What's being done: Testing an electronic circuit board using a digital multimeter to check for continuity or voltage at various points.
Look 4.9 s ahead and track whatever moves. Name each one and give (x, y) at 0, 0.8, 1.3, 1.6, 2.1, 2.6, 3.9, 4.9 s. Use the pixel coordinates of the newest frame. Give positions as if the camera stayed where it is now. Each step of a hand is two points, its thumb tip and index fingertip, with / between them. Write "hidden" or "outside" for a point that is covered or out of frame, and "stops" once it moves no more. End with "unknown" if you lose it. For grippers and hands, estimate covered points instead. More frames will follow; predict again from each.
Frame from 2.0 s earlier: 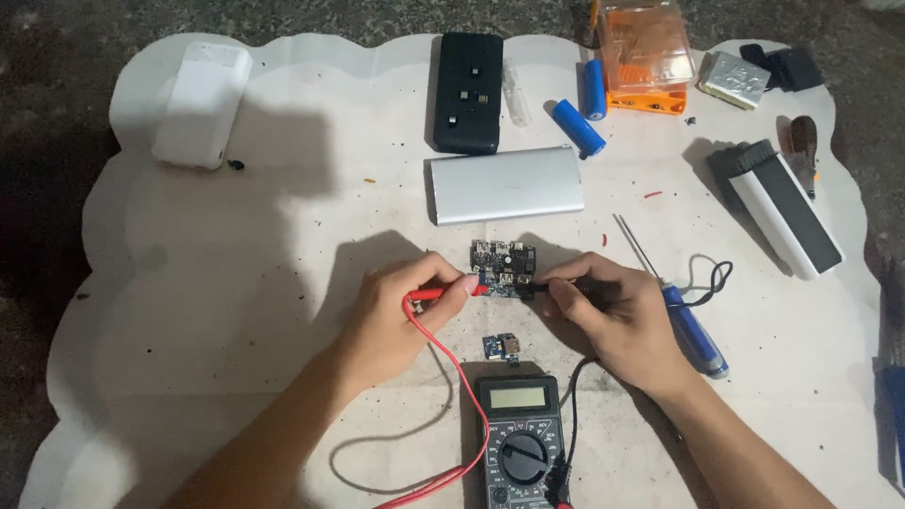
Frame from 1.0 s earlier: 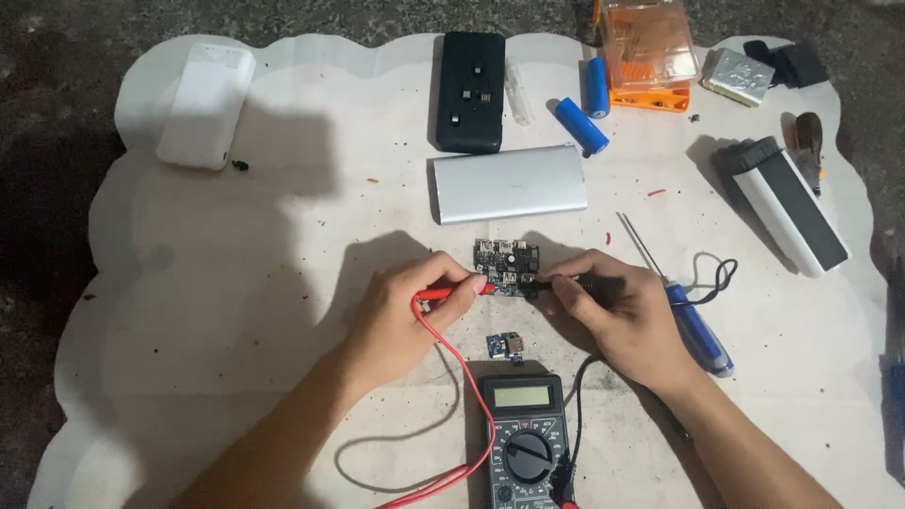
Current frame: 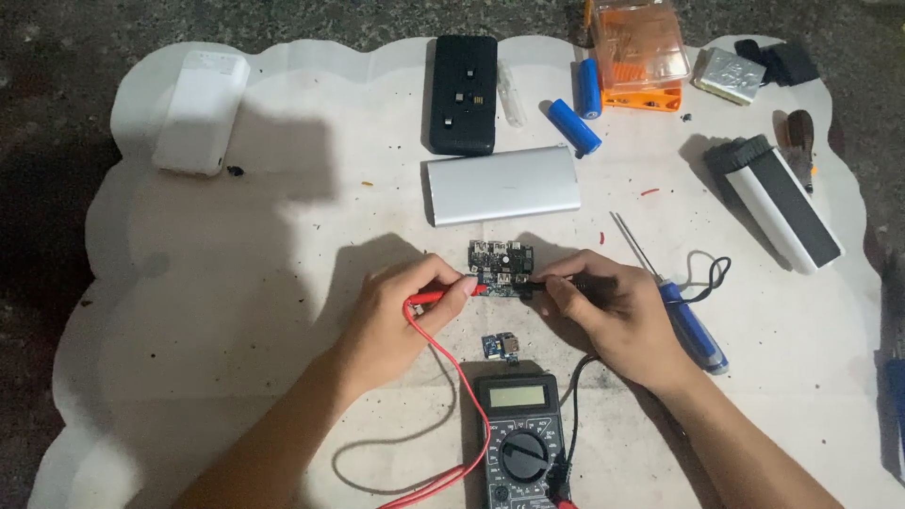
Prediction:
red multimeter probe: (444, 294) (445, 294) (448, 294) (448, 291) (447, 295) (428, 286) (435, 291) (436, 289)
black multimeter probe: (566, 284) (566, 282) (562, 289) (563, 286) (569, 284) (571, 281) (538, 333) (585, 313)
left hand: (470, 284)/(463, 294) (471, 287)/(464, 294) (473, 286)/(466, 293) (472, 284)/(463, 295) (471, 286)/(462, 295) (452, 274)/(447, 291) (461, 280)/(438, 300) (461, 280)/(450, 301)
right hand: (546, 279)/(533, 278) (547, 279)/(532, 279) (537, 290)/(531, 286) (541, 285)/(531, 286) (540, 282)/(530, 291) (543, 281)/(535, 284) (520, 327)/(514, 312) (545, 312)/(546, 305)

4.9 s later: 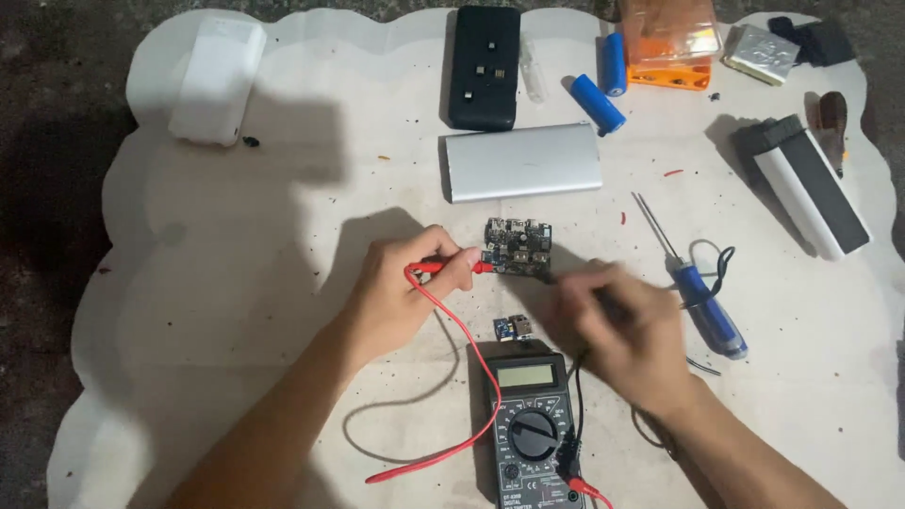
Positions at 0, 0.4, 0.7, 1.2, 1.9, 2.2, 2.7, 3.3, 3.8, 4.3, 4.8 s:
red multimeter probe: (450, 267) (449, 266) (451, 269) (451, 274) (454, 276) (452, 270) (449, 267) (440, 260) (443, 263) (480, 279) (470, 276)
black multimeter probe: (600, 296) (634, 255) (573, 281) (566, 285) (556, 289) (569, 288) (575, 278) (601, 259) (649, 246) (617, 262) (605, 266)
left hand: (475, 259)/(463, 280) (474, 255)/(458, 281) (479, 265)/(466, 277) (477, 267)/(461, 279) (482, 266)/(457, 281) (480, 261)/(464, 284) (479, 253)/(466, 270) (470, 247)/(455, 269) (472, 248)/(459, 270) (511, 276)/(501, 277) (499, 268)/(489, 265)
right hand: (559, 294)/(559, 288) (637, 228)/(602, 261) (542, 288)/(535, 266) (538, 285)/(528, 272) (528, 285)/(522, 274) (533, 282)/(523, 272) (540, 271)/(530, 268) (551, 252)/(543, 259) (626, 232)/(595, 237) (572, 261)/(567, 257) (566, 269)/(560, 258)

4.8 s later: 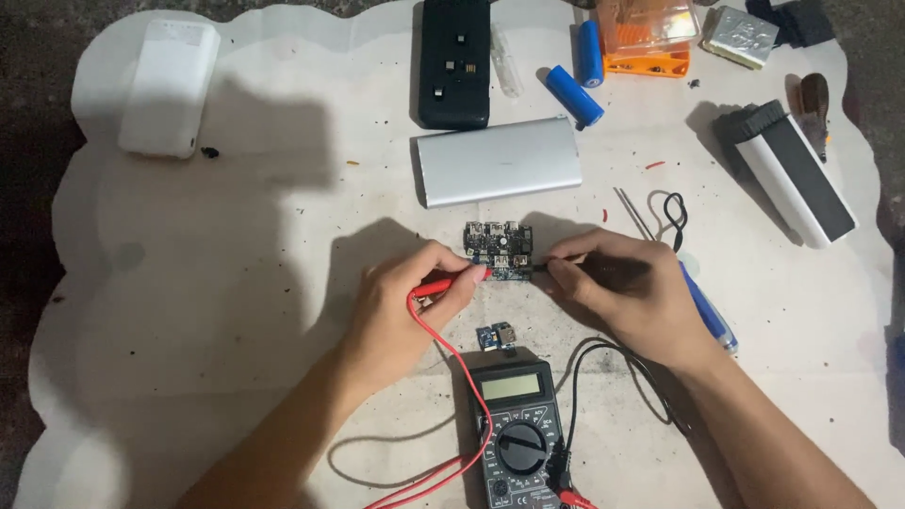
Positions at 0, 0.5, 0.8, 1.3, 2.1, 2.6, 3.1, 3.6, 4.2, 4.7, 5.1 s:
black multimeter probe: (588, 266) (577, 276) stops

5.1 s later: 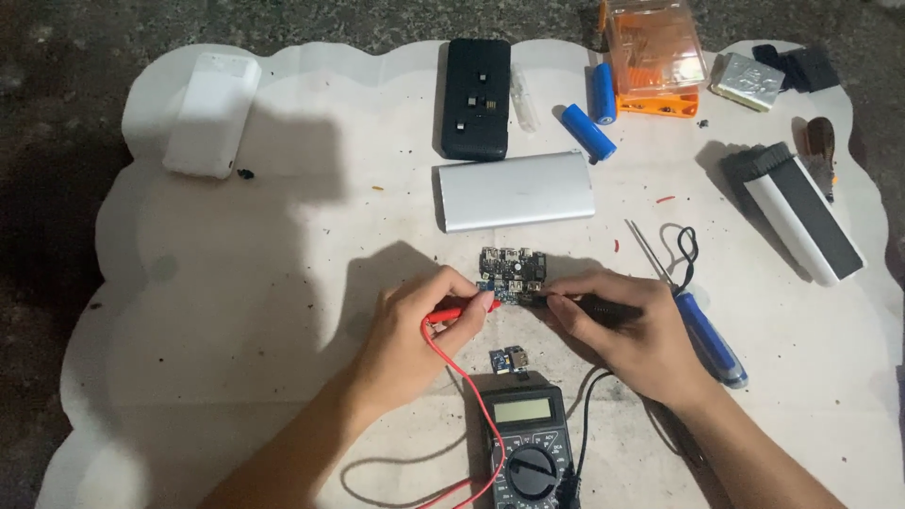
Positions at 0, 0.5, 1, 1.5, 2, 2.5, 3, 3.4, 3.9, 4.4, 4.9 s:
red multimeter probe: (461, 311) (463, 313) (462, 312) (460, 311) (462, 313) (463, 312) (437, 299) (444, 296) (447, 296) (457, 304) (458, 307)
black multimeter probe: (588, 305) (589, 307) (587, 308) (588, 307) (589, 306) (590, 304) (588, 304) (589, 303) (588, 304) (596, 306) (577, 324)
left hand: (492, 302)/(482, 304) (488, 303)/(479, 304) (489, 302)/(480, 306) (488, 304)/(478, 307) (487, 304)/(475, 311) (488, 302)/(473, 312) (466, 284)/(443, 306) (470, 283)/(455, 302) (473, 285)/(457, 301) (484, 294)/(472, 296) (485, 298)/(471, 304)

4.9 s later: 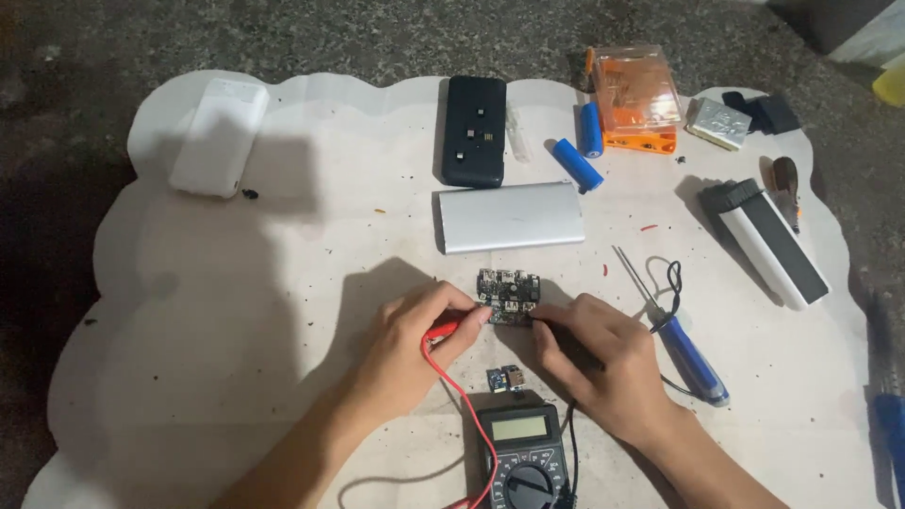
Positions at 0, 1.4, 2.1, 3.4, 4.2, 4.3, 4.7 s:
black multimeter probe: (571, 342) (594, 304) stops
right hand: (539, 332)/(534, 316) (552, 313)/(549, 299) (562, 304)/(559, 300) (562, 292)/(563, 337) (572, 301)/(562, 328) (571, 301)/(559, 325) (573, 301)/(573, 336)

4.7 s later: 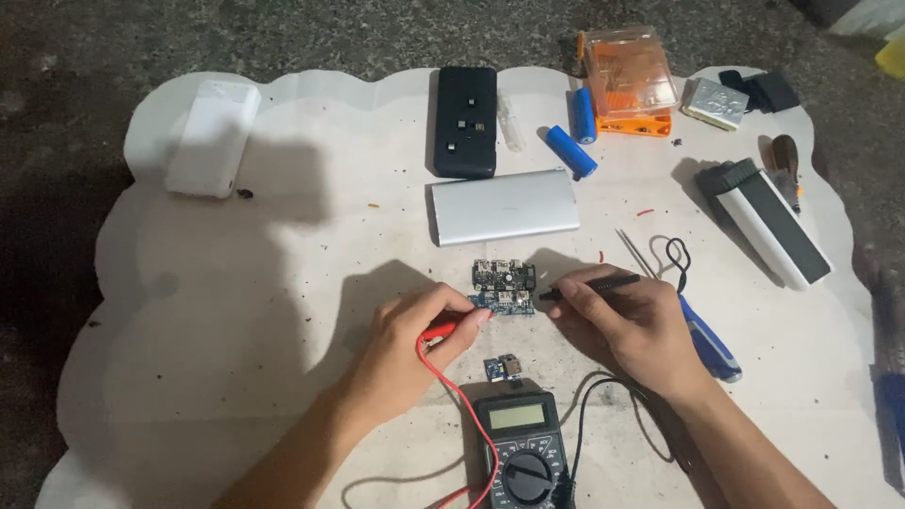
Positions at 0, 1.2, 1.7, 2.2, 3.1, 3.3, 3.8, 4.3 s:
red multimeter probe: (455, 327) (454, 329) (452, 327) (453, 326) (440, 316) (436, 311) (438, 310) (442, 300)
black multimeter probe: (590, 287) (584, 294) (584, 308) (553, 344) (629, 257) (630, 258) (631, 265) (630, 273)
left hand: (482, 320)/(470, 323) (481, 321)/(473, 318) (480, 318)/(471, 316) (479, 319)/(464, 322) (470, 304)/(461, 306) (468, 301)/(458, 302) (472, 302)/(459, 299) (463, 302)/(460, 280)
right hand: (569, 288)/(570, 323) (551, 293)/(544, 304) (553, 323)/(540, 322) (536, 366)/(525, 355) (585, 294)/(601, 257) (590, 289)/(604, 258) (585, 279)/(597, 251) (597, 264)/(590, 245)

